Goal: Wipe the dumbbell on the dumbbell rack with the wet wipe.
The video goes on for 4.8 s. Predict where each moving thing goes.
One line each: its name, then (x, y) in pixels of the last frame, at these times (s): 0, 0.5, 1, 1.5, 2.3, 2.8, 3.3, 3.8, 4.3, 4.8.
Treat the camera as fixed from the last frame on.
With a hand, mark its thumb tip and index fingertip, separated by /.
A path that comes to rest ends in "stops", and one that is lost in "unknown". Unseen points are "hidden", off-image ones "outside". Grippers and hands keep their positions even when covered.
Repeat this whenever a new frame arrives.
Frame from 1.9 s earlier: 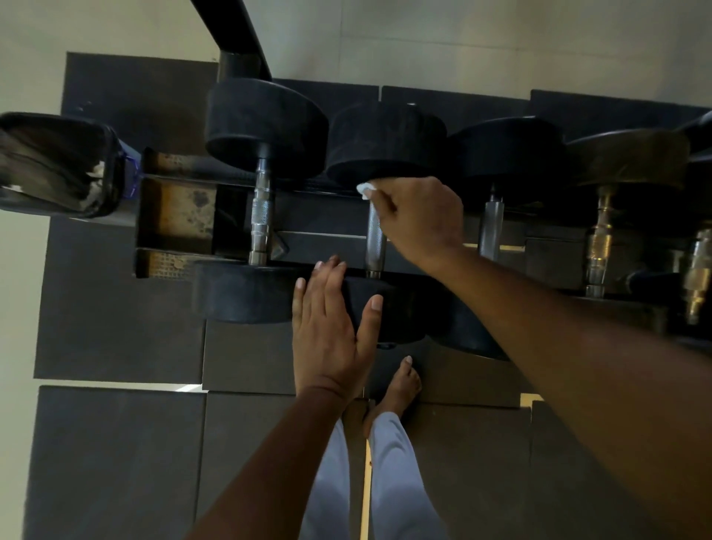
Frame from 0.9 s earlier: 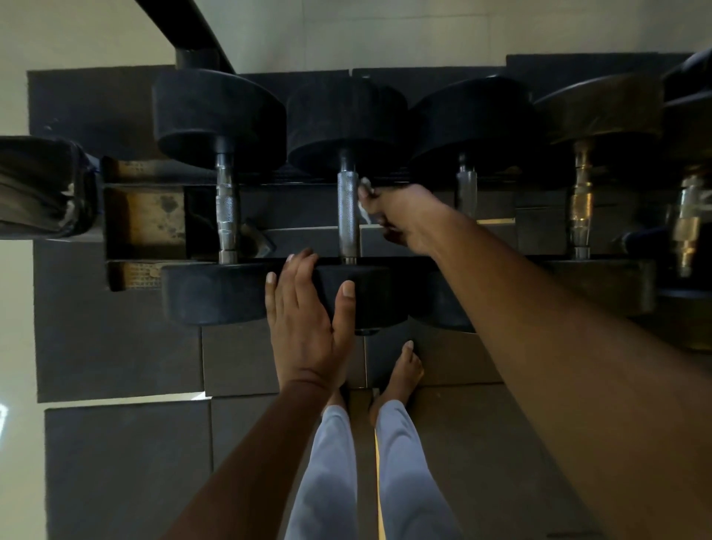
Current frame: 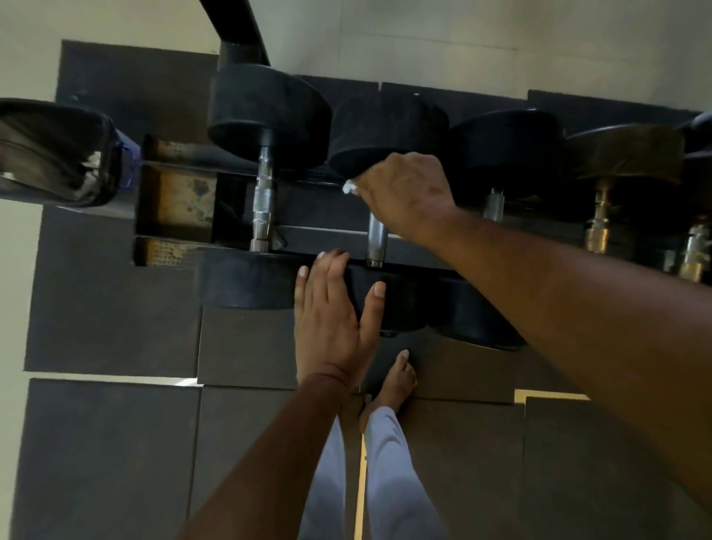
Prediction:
white wet wipe: (350, 187) (361, 218) (364, 239) (470, 227) (483, 259) (461, 264) (489, 271) (488, 271) (493, 270) (494, 254)
left hand: (372, 282)/(343, 255) (376, 297)/(334, 253) (380, 303)/(330, 252) (450, 300)/(402, 241) (512, 302)/(450, 275) (511, 302)/(450, 279) (510, 302)/(451, 281) (507, 301)/(451, 280) stops
right hand: (360, 181)/(369, 191) (369, 214)/(363, 218) (364, 253)/(352, 256) (479, 234)/(477, 222) (491, 261)/(476, 251) (465, 266)/(466, 250) (494, 272)/(492, 266) (498, 267)/(486, 269) (486, 275)/(490, 272) (485, 264)/(487, 248)

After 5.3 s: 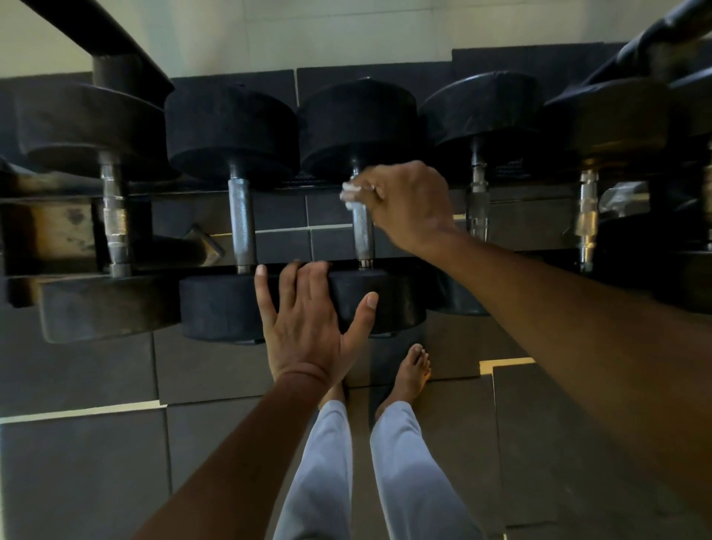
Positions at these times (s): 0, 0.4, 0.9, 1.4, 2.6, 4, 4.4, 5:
white wet wipe: (354, 194) (354, 181) (339, 183) (371, 176) (380, 242) (347, 249) (345, 247) (508, 231)
left hand: (366, 290)/(323, 273) (366, 289)/(324, 275) (366, 289)/(323, 273) (366, 289)/(322, 274) (367, 289)/(323, 273) (368, 294)/(320, 270) (369, 296)/(316, 262) (515, 280)/(468, 237)
right hand: (344, 187)/(354, 180) (349, 182)/(351, 165) (339, 174)/(345, 178) (366, 169)/(375, 177) (372, 248)/(371, 247) (345, 245)/(344, 249) (345, 243)/(339, 238) (515, 231)/(503, 224)

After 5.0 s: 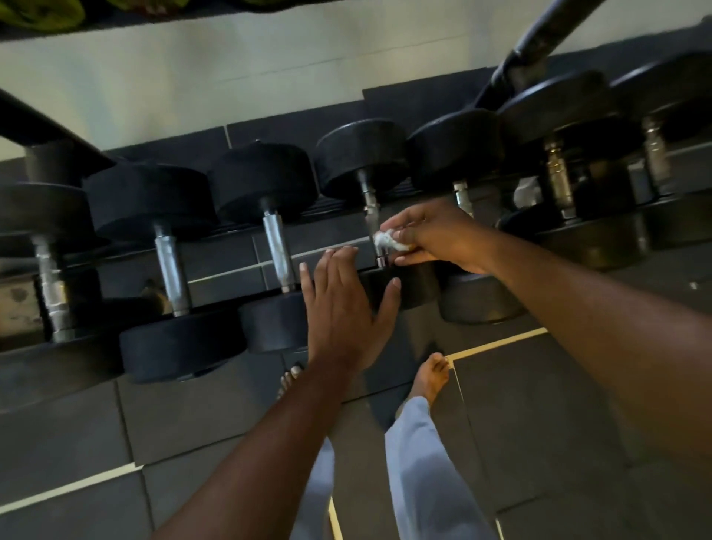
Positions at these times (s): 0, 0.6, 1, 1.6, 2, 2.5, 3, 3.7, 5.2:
white wet wipe: (390, 241) (397, 232) (378, 250) (387, 251) (393, 252) (393, 255) (381, 234) (367, 186) (379, 191)
left hand: (392, 280)/(355, 251) (402, 273)/(365, 266) (401, 274)/(367, 269) (402, 273)/(346, 251) (400, 273)/(354, 256) (398, 274)/(357, 262) (400, 274)/(360, 264) (402, 273)/(364, 263) (401, 274)/(367, 268)
right hand: (395, 240)/(386, 236) (404, 244)/(391, 225) (386, 250)/(377, 247) (376, 253)/(383, 244) (397, 253)/(396, 254) (389, 255)/(384, 253) (375, 242)/(375, 235) (364, 186)/(362, 175) (377, 197)/(371, 194)

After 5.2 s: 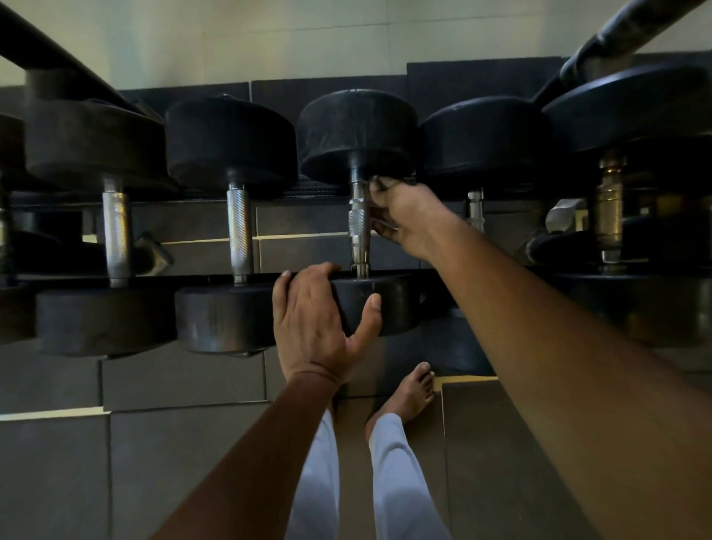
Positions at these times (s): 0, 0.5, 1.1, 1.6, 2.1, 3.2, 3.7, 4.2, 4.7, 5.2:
white wet wipe: (374, 185) (374, 243) (357, 238) (330, 196) (335, 241) (494, 233) (515, 240) (476, 276) stops
left hand: (367, 293)/(334, 275) (366, 294)/(334, 277) (366, 294)/(335, 279) (368, 290)/(327, 267) (369, 298)/(303, 261) (474, 325)/(429, 262) (516, 312)/(449, 272) (512, 317)/(443, 273) (518, 318)/(443, 270) (518, 319)/(450, 276)
right hand: (369, 191)/(363, 186) (370, 244)/(364, 251) (366, 240)/(360, 237) (367, 184)/(355, 197) (337, 229)/(338, 235) (497, 240)/(516, 223) (511, 251)/(509, 238) (476, 281)/(470, 281) (479, 288)/(469, 285) (486, 287)/(486, 275)

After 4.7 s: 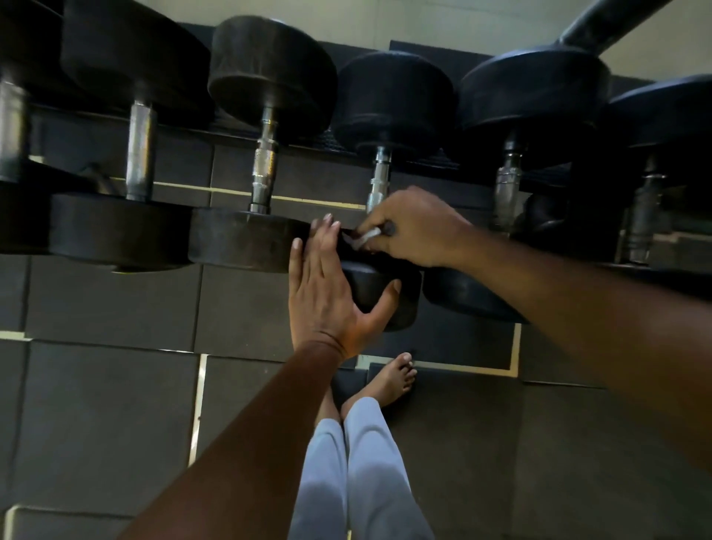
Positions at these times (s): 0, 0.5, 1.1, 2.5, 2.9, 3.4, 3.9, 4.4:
white wet wipe: (363, 237) (378, 240) (382, 226) (372, 169) (389, 171) (395, 174) (392, 224) (379, 231)
left hand: (392, 277)/(332, 221) (391, 278)/(338, 229) (391, 279)/(341, 237) (393, 278)/(342, 240) stops
right hand: (366, 246)/(358, 242) (384, 252)/(386, 241) (376, 230)/(381, 219) (376, 168)/(379, 164) (392, 173)/(399, 177) (391, 177)/(387, 172) (397, 220)/(396, 219) (393, 228)/(387, 222)

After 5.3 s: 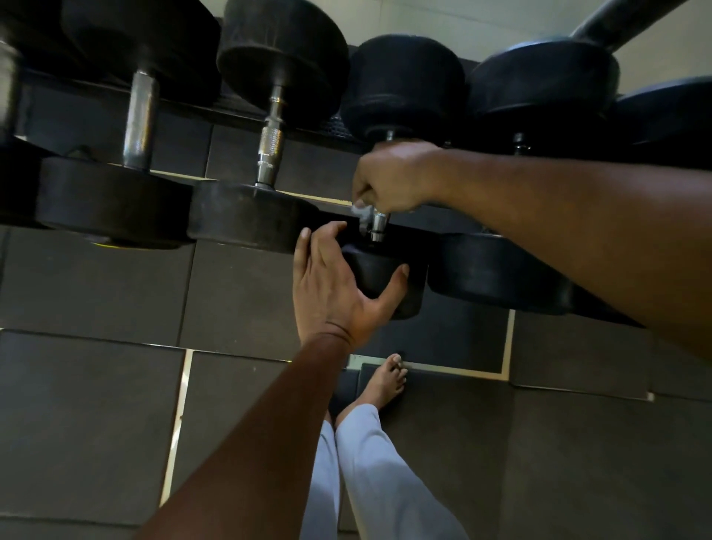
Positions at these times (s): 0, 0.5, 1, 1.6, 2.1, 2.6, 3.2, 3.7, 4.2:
white wet wipe: (365, 214) (357, 228) (439, 183) (560, 193) (515, 223) (515, 226) (515, 229) stops
left hand: (400, 264)/(340, 226) (400, 266)/(340, 226) (413, 270)/(352, 226) (598, 245)/(489, 197) (577, 250)/(487, 197) (574, 248)/(488, 199) (574, 250)/(493, 207) stops
right hand: (360, 203)/(362, 209) (353, 234)/(352, 237) (441, 176)/(439, 175) (558, 204)/(557, 177) (521, 224)/(510, 218) (488, 218)/(488, 215) (518, 233)/(515, 223) (519, 237)/(516, 229) (514, 234)/(508, 235)

